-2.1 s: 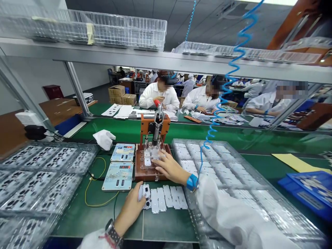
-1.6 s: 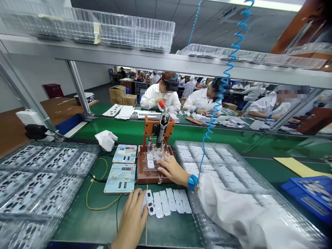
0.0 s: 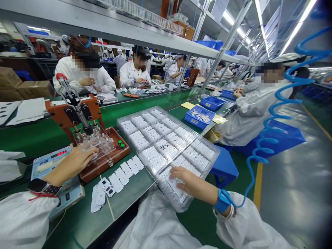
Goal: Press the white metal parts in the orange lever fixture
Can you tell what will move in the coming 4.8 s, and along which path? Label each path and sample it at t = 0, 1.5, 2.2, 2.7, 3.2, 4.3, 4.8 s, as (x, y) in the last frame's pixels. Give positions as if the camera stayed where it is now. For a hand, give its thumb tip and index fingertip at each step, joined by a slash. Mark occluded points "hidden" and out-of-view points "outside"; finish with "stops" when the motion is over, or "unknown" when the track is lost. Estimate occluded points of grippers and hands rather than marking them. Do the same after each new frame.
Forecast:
white metal plate: hidden (157, 193) (100, 196) (103, 198) hidden hidden hidden
white metal plate: (175, 181) (169, 175) (171, 176) hidden hidden hidden hidden
white metal plate: hidden hidden hidden hidden (104, 197) (91, 153) (91, 155)
white metal plate: (107, 187) (107, 187) (107, 187) (111, 192) (109, 169) (106, 147) (106, 148)
left hand: (95, 152)/(98, 154) (156, 182)/(156, 183) (96, 205)/(100, 186) (104, 206)/(105, 182) (107, 208)/(105, 184) (95, 157)/(92, 146) (95, 156)/(95, 148)
right hand: (179, 185)/(170, 180) (168, 178)/(165, 173) (174, 186)/(171, 178) (118, 202)/(101, 187) (113, 184)/(102, 176) (106, 153)/(100, 146) (106, 152)/(99, 146)

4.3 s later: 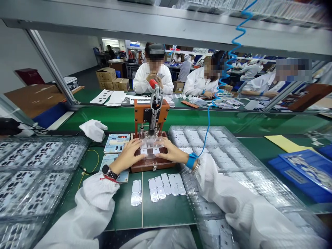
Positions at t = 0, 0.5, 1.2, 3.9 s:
left hand: (146, 154)/(146, 142) (147, 153)/(148, 145) (138, 152)/(142, 145) (113, 161)/(113, 145)
right hand: (155, 155)/(152, 145) (155, 154)/(151, 144) (166, 124)/(163, 124) unknown

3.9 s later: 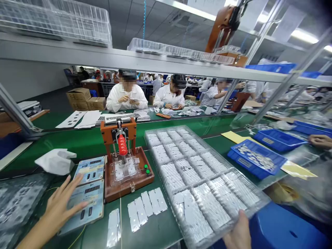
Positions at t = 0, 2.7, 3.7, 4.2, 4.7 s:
left hand: (83, 195)/(83, 175) (78, 207)/(81, 201) (79, 214)/(82, 206) (80, 214)/(83, 208) (79, 201)/(84, 193)

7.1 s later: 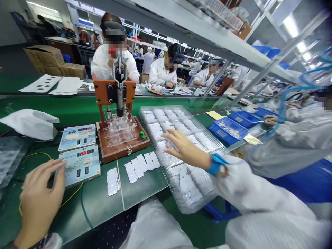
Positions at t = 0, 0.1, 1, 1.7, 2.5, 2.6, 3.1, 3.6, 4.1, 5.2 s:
white metal plate: (162, 145) (165, 149) (196, 188) (191, 189) (189, 190) hidden hidden hidden hidden hidden
white metal plate: hidden hidden (202, 193) (205, 205) (201, 197) (194, 196) (192, 199) (192, 196) (189, 189) hidden
left hand: (69, 172)/(74, 165) (101, 178)/(107, 170) (193, 194)/(193, 178) (182, 182)/(190, 178) (180, 179)/(191, 179) (181, 180)/(191, 178) (184, 184)/(191, 181) (182, 181)/(190, 180) (137, 168)/(143, 163) (119, 143)/(118, 130)
right hand: (163, 150)/(160, 138) (182, 162)/(177, 149) (197, 199)/(193, 183) (197, 210)/(193, 203) (197, 203)/(194, 194) (200, 197)/(195, 200) (198, 198)/(191, 196) (196, 191)/(199, 199) (196, 193)/(199, 204) (131, 141)/(123, 130)

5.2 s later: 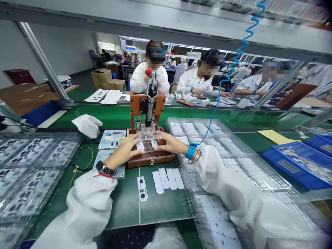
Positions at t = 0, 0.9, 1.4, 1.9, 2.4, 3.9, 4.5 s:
red-handled fixture lever: (148, 73) (148, 73) (148, 73) (148, 73) (148, 72) (156, 109) (156, 109)
left hand: (144, 151)/(144, 138) (145, 148)/(145, 135) (144, 147)/(146, 140) (144, 148)/(145, 141) (142, 147)/(145, 140) (113, 170)/(115, 143) (113, 173)/(116, 144)
right hand: (154, 151)/(149, 139) (150, 146)/(147, 137) (151, 146)/(147, 140) (173, 108)/(168, 104) (147, 60)/(144, 72) (142, 210)/(133, 187) (142, 201)/(136, 188)

